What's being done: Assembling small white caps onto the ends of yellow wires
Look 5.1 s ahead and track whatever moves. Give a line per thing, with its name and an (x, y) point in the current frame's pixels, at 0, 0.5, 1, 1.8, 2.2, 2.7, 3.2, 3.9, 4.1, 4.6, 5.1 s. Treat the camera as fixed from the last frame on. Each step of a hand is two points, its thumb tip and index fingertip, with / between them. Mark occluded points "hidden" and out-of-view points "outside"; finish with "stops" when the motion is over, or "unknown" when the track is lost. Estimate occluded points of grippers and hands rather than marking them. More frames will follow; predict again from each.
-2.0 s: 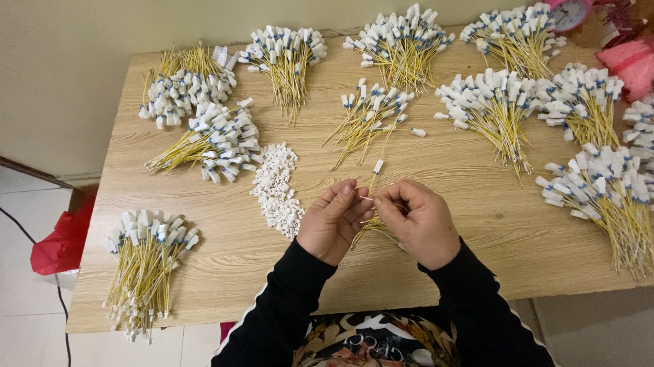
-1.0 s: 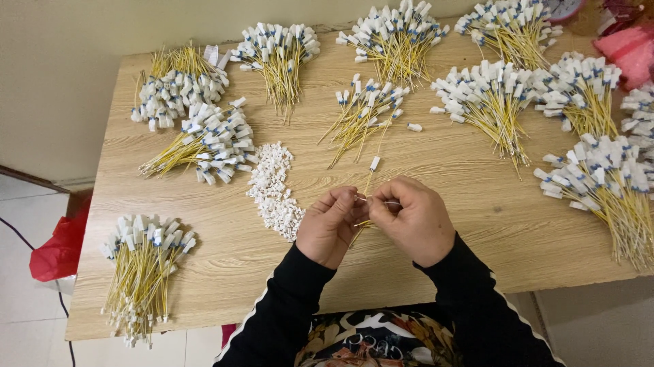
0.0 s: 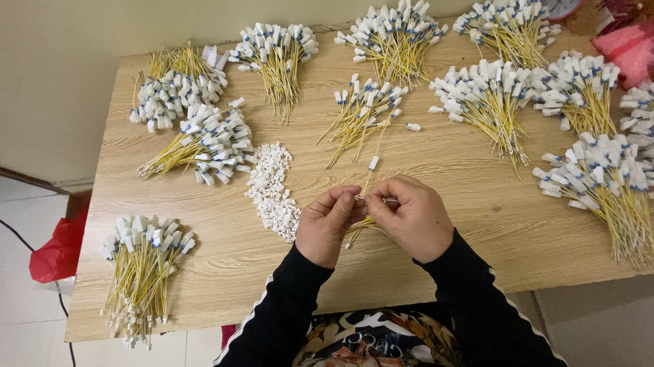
yellow wire with white and blue connector: (367, 181) (367, 181) (367, 181) (367, 181) (367, 181) (367, 181) (358, 176) (370, 198) (377, 198) (395, 193) (364, 207)
left hand: (350, 195)/(357, 189) (346, 192)/(355, 189) (340, 195)/(350, 189) (350, 198)/(358, 194) (357, 197)/(362, 191) (365, 202)/(355, 195) (346, 181)/(344, 181) (350, 198)/(354, 200) (373, 206)/(366, 182) (344, 202)/(350, 204) (358, 215)/(357, 211)
right hand: (369, 199)/(373, 201) (372, 191)/(365, 191) (362, 208)/(365, 206) (373, 204)/(379, 208) (371, 202)/(376, 205) (379, 210)/(378, 207) (373, 211)/(373, 209) (397, 181)/(395, 171) (392, 185)/(393, 170) (433, 172)/(436, 155) (364, 210)/(360, 209)

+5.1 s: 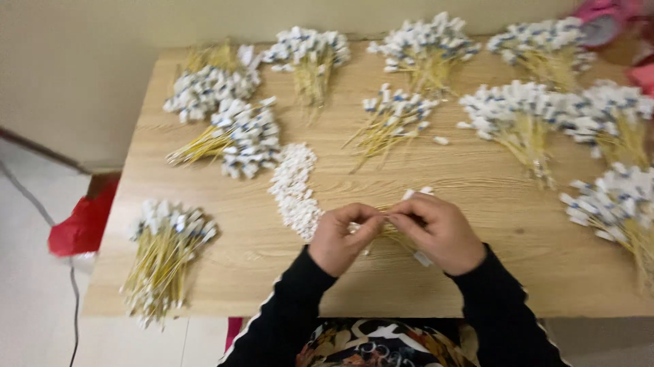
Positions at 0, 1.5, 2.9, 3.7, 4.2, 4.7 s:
yellow wire with white and blue connector: (396, 212) (411, 204) (416, 209) stops
left hand: (383, 220)/(382, 217) (372, 197)/(377, 189) (380, 208)/(381, 199) (372, 202)/(375, 194) (374, 203)/(379, 195) (378, 206)/(381, 199)
right hand: (390, 215)/(386, 215) (402, 203)/(401, 204) (398, 207)/(403, 209) (395, 209)/(396, 208) (397, 206)/(402, 213) (399, 207)/(406, 217)

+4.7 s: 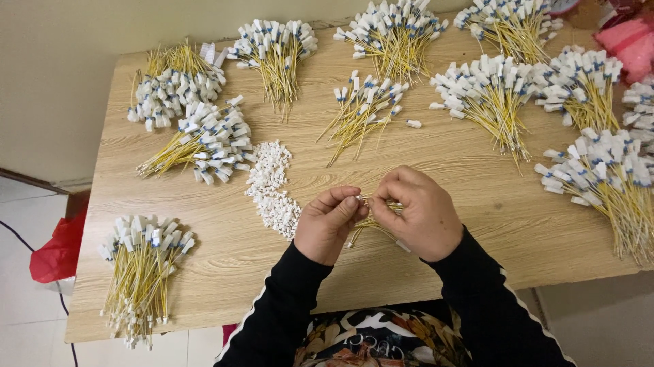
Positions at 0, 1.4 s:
left hand: (354, 200)/(358, 192) (340, 188)/(345, 181)
right hand: (373, 199)/(381, 209) (369, 126)/(394, 141)

